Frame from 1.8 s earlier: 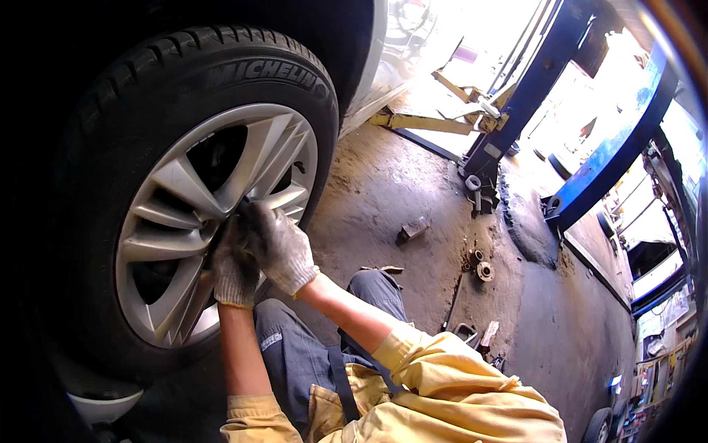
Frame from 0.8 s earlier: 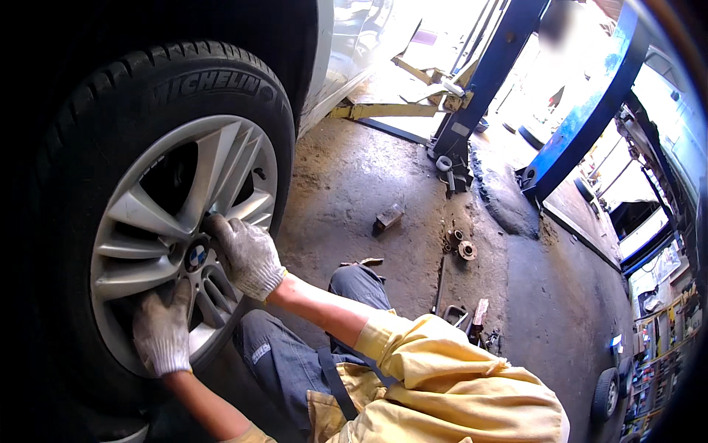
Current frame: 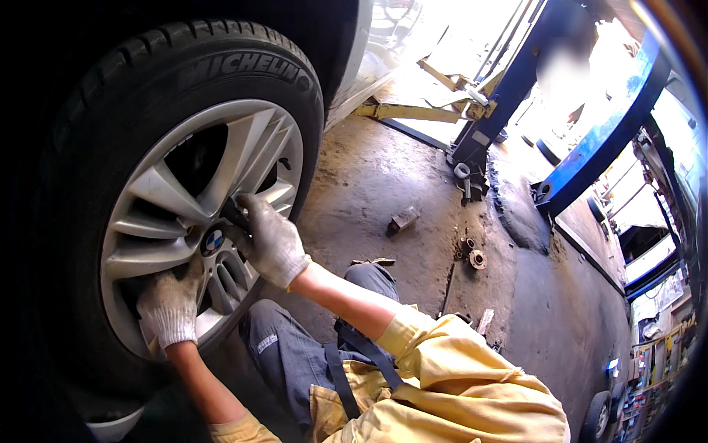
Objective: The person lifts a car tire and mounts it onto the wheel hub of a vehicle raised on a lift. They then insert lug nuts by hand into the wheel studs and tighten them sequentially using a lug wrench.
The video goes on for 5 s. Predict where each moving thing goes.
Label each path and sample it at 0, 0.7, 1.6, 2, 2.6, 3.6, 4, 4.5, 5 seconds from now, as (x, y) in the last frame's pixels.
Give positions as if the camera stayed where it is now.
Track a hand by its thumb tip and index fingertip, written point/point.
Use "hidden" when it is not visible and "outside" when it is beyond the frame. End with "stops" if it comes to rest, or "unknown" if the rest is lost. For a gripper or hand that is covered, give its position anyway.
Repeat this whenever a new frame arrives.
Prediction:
right hand: (238, 215)/(243, 208) (234, 212)/(235, 219) (236, 212)/(237, 215) (233, 213)/(238, 216) (224, 220)/(236, 202) (230, 214)/(237, 215) (237, 203)/(237, 209) (233, 202)/(240, 208) (231, 214)/(242, 209)

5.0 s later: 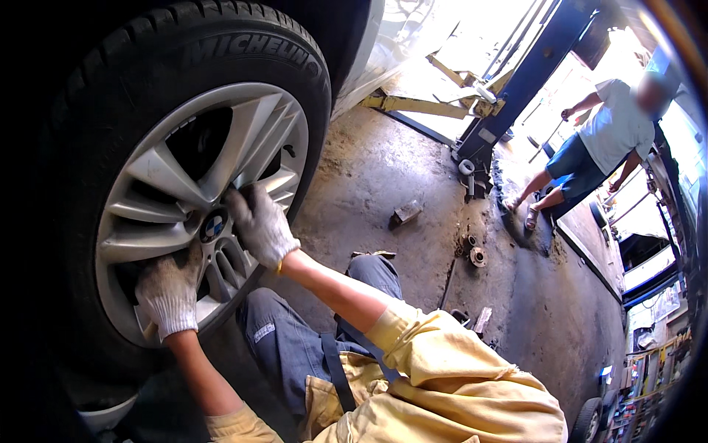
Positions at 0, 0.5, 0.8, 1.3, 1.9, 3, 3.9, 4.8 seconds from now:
silver alloy wheel with black tire: (197, 205) (198, 206) (198, 205) (195, 209) (191, 207) (208, 207) (229, 193) (221, 191)
dark deep socket: (231, 195) (234, 193) (235, 191) (233, 194) (227, 188) (368, 231) (402, 260) (425, 254)
left hand: (197, 242)/(164, 262) (199, 241)/(169, 264) (200, 246)/(171, 265) (195, 248)/(161, 265) (191, 249)/(157, 257) (177, 303)/(160, 268) (240, 254)/(221, 240) (216, 236)/(199, 241)
right hand: (232, 200)/(244, 195) (236, 185)/(236, 209) (230, 200)/(243, 199) (226, 202)/(236, 202) (229, 183)/(233, 199) (372, 232)/(367, 248) (411, 265)/(403, 281) (432, 258)/(421, 270)

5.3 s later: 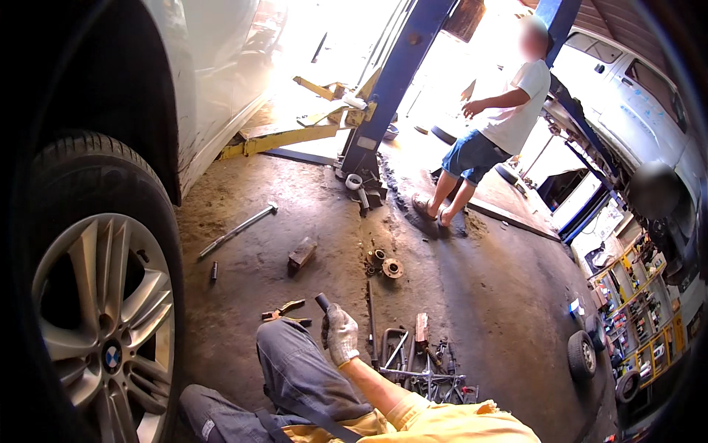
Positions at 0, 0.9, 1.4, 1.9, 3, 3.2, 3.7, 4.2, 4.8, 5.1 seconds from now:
silver alloy wheel with black tire: (101, 322) (93, 335) stops
dark deep socket: (324, 302) (321, 346) (297, 342) (267, 336) (205, 399) (204, 399) (203, 392) (175, 395) (138, 372) (136, 371)
rusty lug bolt: hidden hidden (293, 368) (262, 335) (195, 398) (195, 399) (185, 387) (147, 384) (129, 366) hidden
right hand: (332, 304)/(326, 321) (316, 341)/(317, 341) (294, 369)/(298, 367) (269, 338)/(272, 334) (213, 405)/(206, 389) (207, 402)/(206, 392) (205, 390)/(205, 376) (188, 404)/(177, 385) (144, 377)/(141, 366) (145, 378)/(140, 367)

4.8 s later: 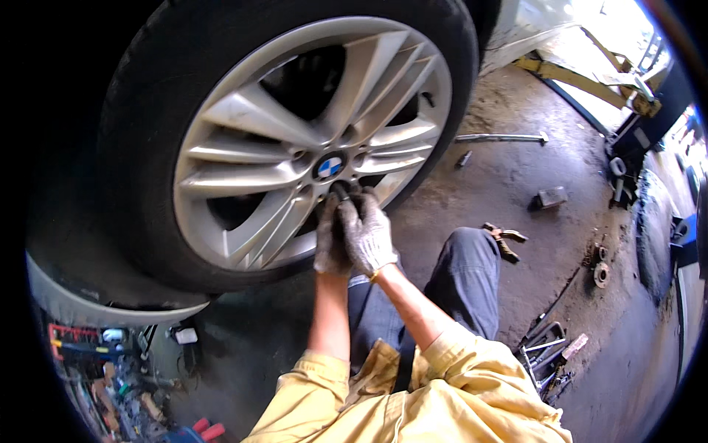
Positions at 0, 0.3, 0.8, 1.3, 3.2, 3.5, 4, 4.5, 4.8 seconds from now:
silver alloy wheel with black tire: (304, 138) (304, 138) (304, 138) (311, 142) (319, 144) (321, 143) (322, 144) (316, 142) (305, 142)
left hand: (330, 200)/(348, 189) (330, 200)/(347, 186) (330, 197)/(344, 186) (317, 225)/(323, 217) (327, 213)/(325, 200) (321, 213)/(325, 200) (323, 212)/(325, 200) (323, 218)/(318, 200) (318, 214)/(321, 197)
right hand: (347, 203)/(351, 192) (348, 204)/(349, 192) (346, 200)/(351, 191) (352, 197)/(354, 193) (341, 192)/(348, 188) (337, 195)/(349, 183) (340, 189)/(352, 183) (345, 188)/(356, 181) (333, 194)/(346, 186)

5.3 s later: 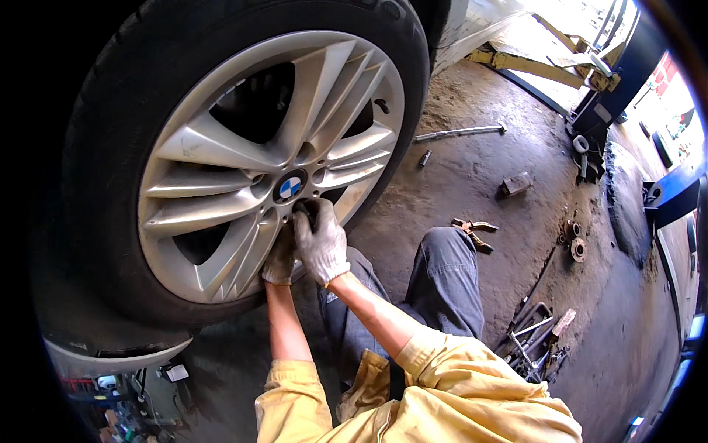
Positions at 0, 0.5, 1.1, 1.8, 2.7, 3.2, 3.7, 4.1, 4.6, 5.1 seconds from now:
silver alloy wheel with black tire: (265, 164) (261, 162) (262, 164) (279, 158) (278, 160) (281, 159) (268, 162) (256, 160) (261, 163) (270, 164)
left hand: (284, 233)/(282, 218) (282, 237)/(281, 220) (284, 235)/(284, 221) (280, 225)/(285, 216) (303, 227)/(296, 213) (303, 228)/(291, 213) (277, 232)/(281, 216) (275, 233)/(281, 216) (287, 227)/(281, 214) (287, 225)/(283, 219)

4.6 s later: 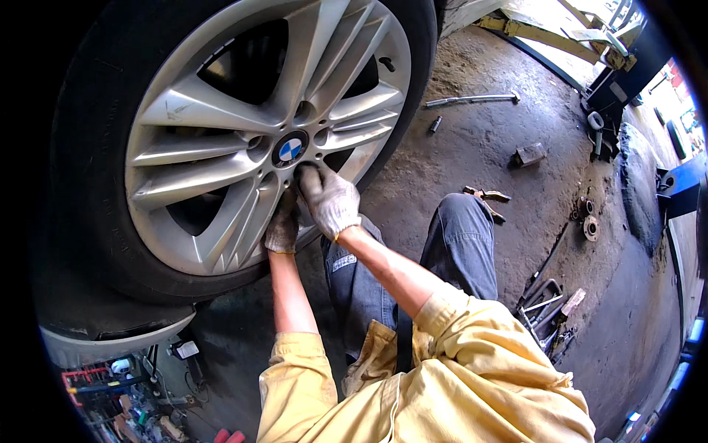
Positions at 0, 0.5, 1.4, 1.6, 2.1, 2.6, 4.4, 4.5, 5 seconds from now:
silver alloy wheel with black tire: (263, 131) (273, 131) (277, 127) (276, 128) (274, 128) (272, 129) (242, 120) (238, 122) (211, 148)
dark deep socket: (305, 171) (311, 174) (308, 170) (306, 170) (304, 171) (304, 173) (262, 183) (267, 184) (509, 212)
left hand: (292, 195)/(286, 182) (292, 193)/(288, 187) (296, 199)/(294, 180) (295, 201)/(294, 184) (294, 200)/(293, 183) (288, 200)/(292, 182) (256, 165)/(273, 166) (252, 169)/(270, 170) (246, 195)/(232, 190)
right hand: (304, 168)/(308, 175) (306, 175)/(314, 171) (304, 177)/(312, 175) (299, 172)/(305, 174) (302, 172)/(303, 171) (294, 182)/(300, 173) (268, 175)/(262, 188) (272, 180)/(267, 189) (508, 210)/(502, 223)

